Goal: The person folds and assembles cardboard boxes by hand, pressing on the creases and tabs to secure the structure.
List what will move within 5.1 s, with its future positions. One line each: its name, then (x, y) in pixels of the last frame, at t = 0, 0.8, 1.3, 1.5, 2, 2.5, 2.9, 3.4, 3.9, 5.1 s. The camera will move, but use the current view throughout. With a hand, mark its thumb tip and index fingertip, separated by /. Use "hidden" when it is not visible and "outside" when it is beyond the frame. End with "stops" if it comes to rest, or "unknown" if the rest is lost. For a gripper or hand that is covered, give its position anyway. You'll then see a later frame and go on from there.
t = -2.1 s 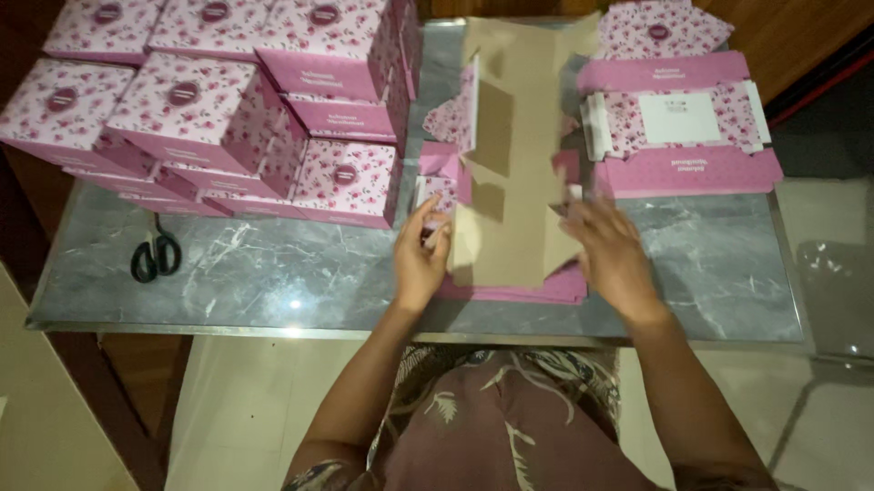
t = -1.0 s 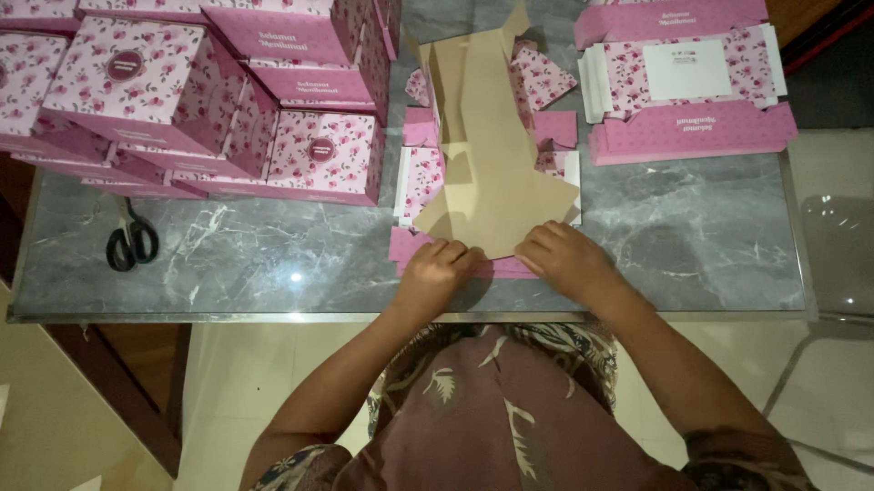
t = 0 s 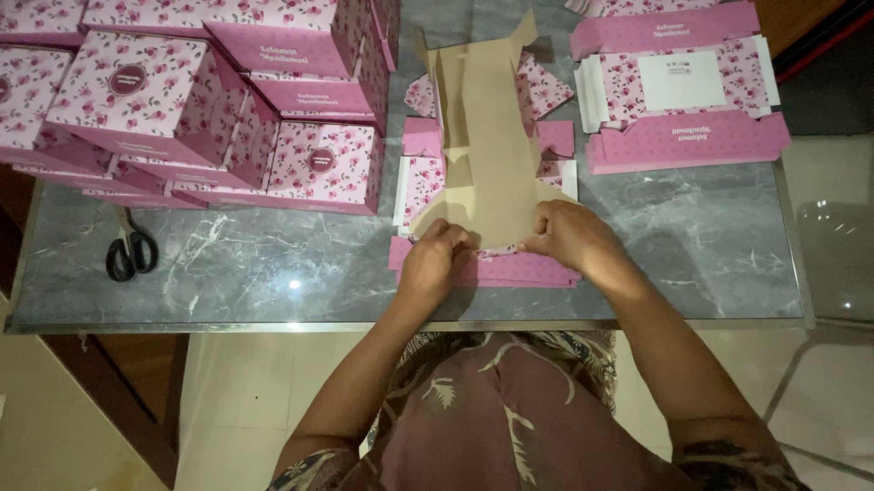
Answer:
left hand: (465, 257)/(469, 242) (504, 314)/(504, 253) (476, 308)/(465, 242) (459, 300)/(448, 243) (438, 267)/(438, 224) (467, 192)/(488, 165) (414, 215)/(445, 195) (415, 220)/(448, 205) (414, 235)/(450, 216) (434, 195)/(404, 160)
right hand: (524, 249)/(546, 236) (506, 299)/(511, 255) (520, 294)/(535, 245) (540, 283)/(560, 234) (536, 253)/(537, 247) (503, 173)/(481, 145) (528, 210)/(514, 186) (540, 279)/(512, 247) (540, 272)/(532, 243) (551, 186)/(545, 198)

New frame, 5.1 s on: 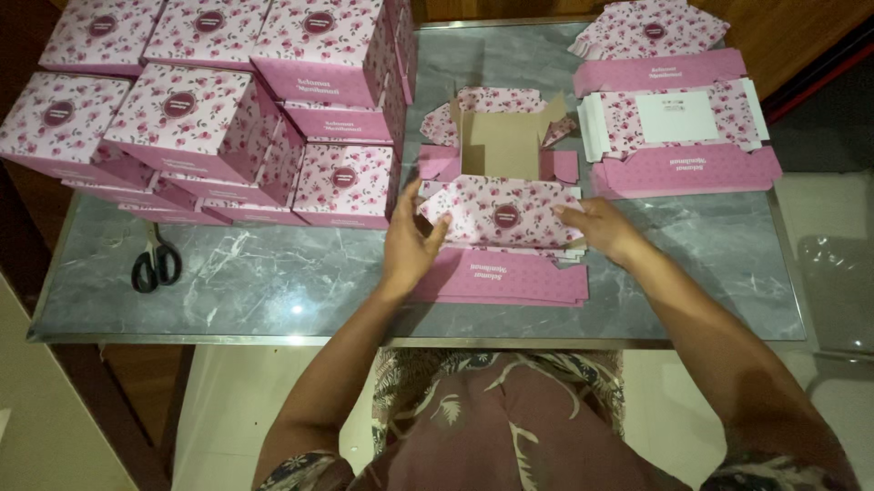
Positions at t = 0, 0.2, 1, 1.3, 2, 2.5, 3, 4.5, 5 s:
pink floral cardboard box blank with brown inside: (501, 177) (501, 184) (504, 172) (505, 168) (506, 168) (507, 166) (505, 168) (521, 213) (503, 210)
left hand: (448, 218)/(421, 184) (473, 217)/(466, 177) (508, 219)/(517, 185) (514, 224)/(517, 184) (515, 215)/(517, 182) (502, 216)/(516, 180) (484, 206)/(496, 177) (448, 297)/(459, 303) (393, 248)/(408, 245)
right hand: (558, 212)/(552, 224) (555, 215)/(547, 220) (558, 204)/(550, 209) (553, 208)/(564, 168) (544, 220)/(571, 174) (516, 236)/(526, 188) (508, 280)/(522, 227) (558, 193)/(565, 142) (581, 187)/(592, 148)

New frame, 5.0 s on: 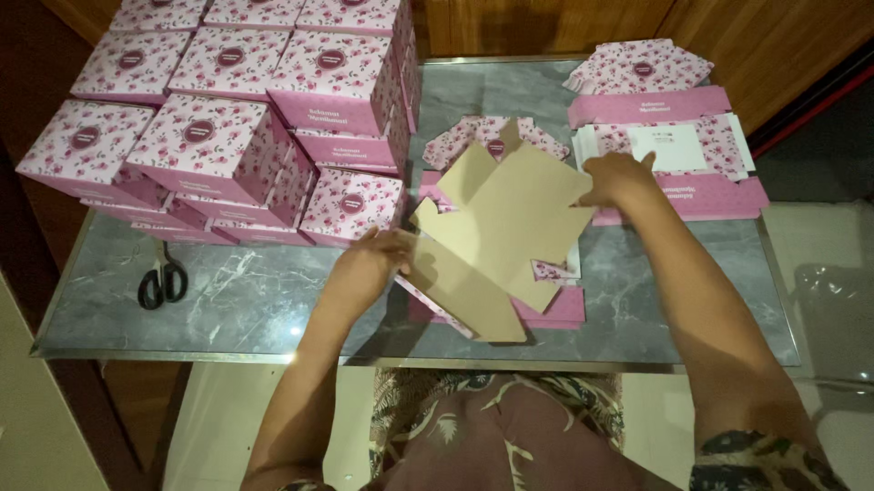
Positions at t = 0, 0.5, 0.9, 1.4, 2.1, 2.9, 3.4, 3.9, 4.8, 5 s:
pink floral cardboard box blank with brown inside: (503, 229) (525, 219) (520, 223) (531, 217) (488, 224) (469, 253) (468, 248) (477, 241) (507, 193) (507, 196)
left hand: (397, 264)/(411, 262) (517, 329)/(500, 271) (538, 298)/(523, 260) (540, 287)/(524, 246) (526, 290)/(512, 234) (432, 220)/(431, 212) (436, 238)/(435, 226) (448, 240)/(453, 222) (501, 293)/(515, 265) (473, 301)/(482, 269)
right hand: (577, 208)/(588, 172) (629, 224)/(644, 190) (689, 223)/(636, 204) (607, 192)/(583, 175) (529, 220)/(520, 204) (473, 275)/(489, 227) (467, 255)/(479, 210) (505, 217)/(517, 186) (559, 300)/(554, 283) (565, 297)/(568, 294)

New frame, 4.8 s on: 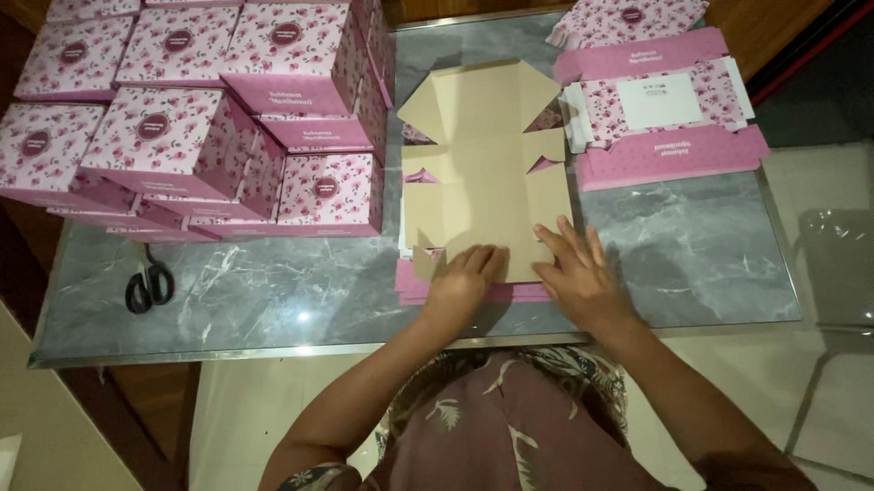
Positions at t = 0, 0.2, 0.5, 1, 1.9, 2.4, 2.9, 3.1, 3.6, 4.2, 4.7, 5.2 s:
pink floral cardboard box blank with brown inside: (485, 175) (485, 177) (481, 173) (482, 177) (484, 168) (481, 167) (486, 167) (484, 166) (483, 168) (485, 162) (476, 164) (496, 212)
left hand: (486, 279)/(498, 249) (458, 288)/(464, 255) (453, 269)/(460, 258) (449, 271)/(461, 261) (510, 266)/(509, 216) (510, 230)/(500, 195) (492, 230)/(497, 196) (467, 239)/(475, 195) (453, 231)/(439, 195) (461, 231)/(454, 202) (475, 267)/(486, 248) (496, 336)/(509, 278)
right hand: (545, 281)/(539, 264) (552, 277)/(554, 274) (559, 278)/(535, 241) (536, 278)/(517, 245) (523, 232)/(526, 220) (518, 232)/(522, 194) (496, 223)/(480, 186) (522, 220)/(503, 178) (551, 217)/(540, 184) (499, 289)/(513, 242) (537, 292)/(591, 240) (577, 250)/(578, 226)

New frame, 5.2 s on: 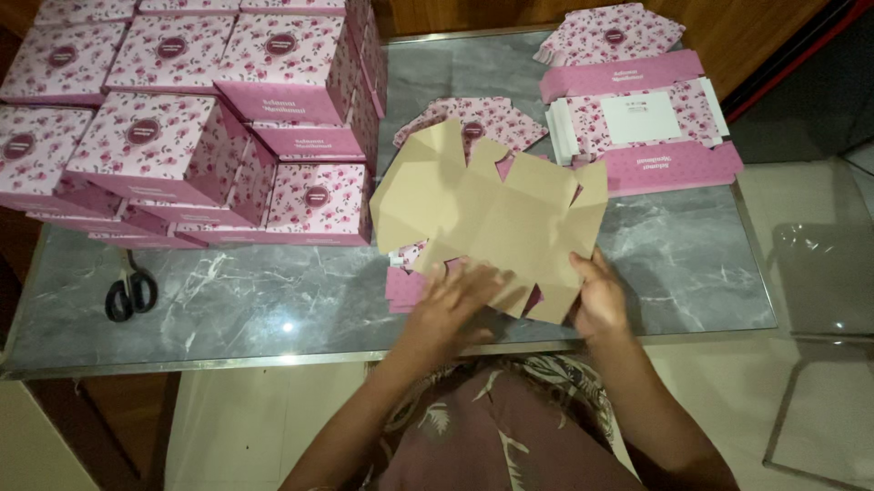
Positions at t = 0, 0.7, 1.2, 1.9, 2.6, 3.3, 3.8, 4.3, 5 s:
pink floral cardboard box blank with brown inside: (492, 218) (496, 214) (501, 213) (495, 227) (491, 227) (488, 228) (475, 231) (485, 253) (494, 211)
left hand: (491, 340)/(505, 282) (474, 275)/(485, 260) (483, 246)/(486, 241) (504, 239)/(516, 227) (498, 252)/(511, 232) (508, 261)/(515, 260) (502, 301)/(505, 294) (505, 317)/(528, 309) (494, 295)/(503, 284)
right hand: (570, 256)/(570, 233) (596, 272)/(599, 237) (597, 287)/(594, 280) (579, 253)/(588, 249) (566, 263)/(574, 260) (550, 274)/(556, 266) (565, 248)/(587, 213) (582, 240)/(588, 191) (610, 269)/(605, 238)

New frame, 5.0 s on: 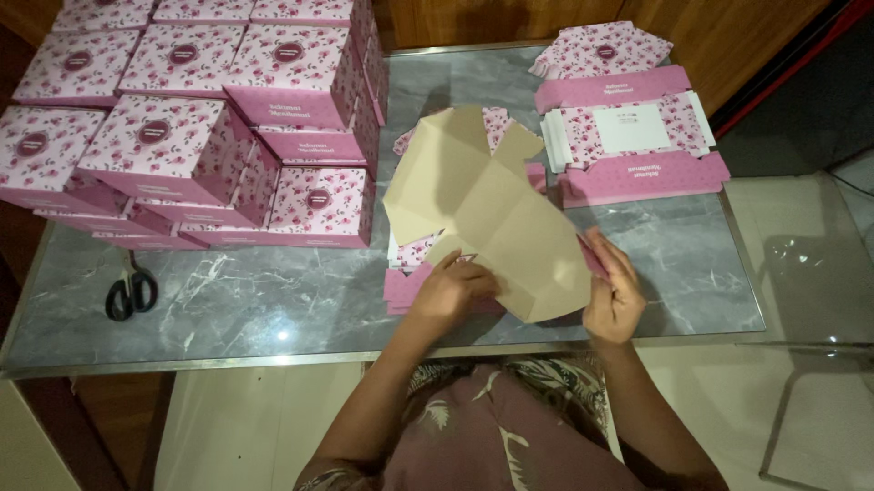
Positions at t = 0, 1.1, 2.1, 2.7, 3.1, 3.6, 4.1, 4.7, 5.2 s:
pink floral cardboard box blank with brown inside: (489, 215) (476, 226) (486, 241) (488, 231) (503, 240) (486, 255) (486, 245) stops
left hand: (489, 298)/(498, 286) (503, 239)/(519, 247) (512, 258)/(529, 270) (504, 257)/(520, 252) (467, 257)/(473, 253) (460, 258)/(461, 236) (461, 249)/(468, 234) (468, 248)/(475, 233) (470, 252)/(481, 236)
right hand: (601, 270)/(596, 241) (542, 288)/(533, 272) (533, 290)/(529, 260) (519, 306)/(549, 259) (563, 238)/(570, 202) (526, 251)/(516, 215) (544, 248)/(537, 235) (515, 240)/(521, 219) (511, 240)/(513, 223)

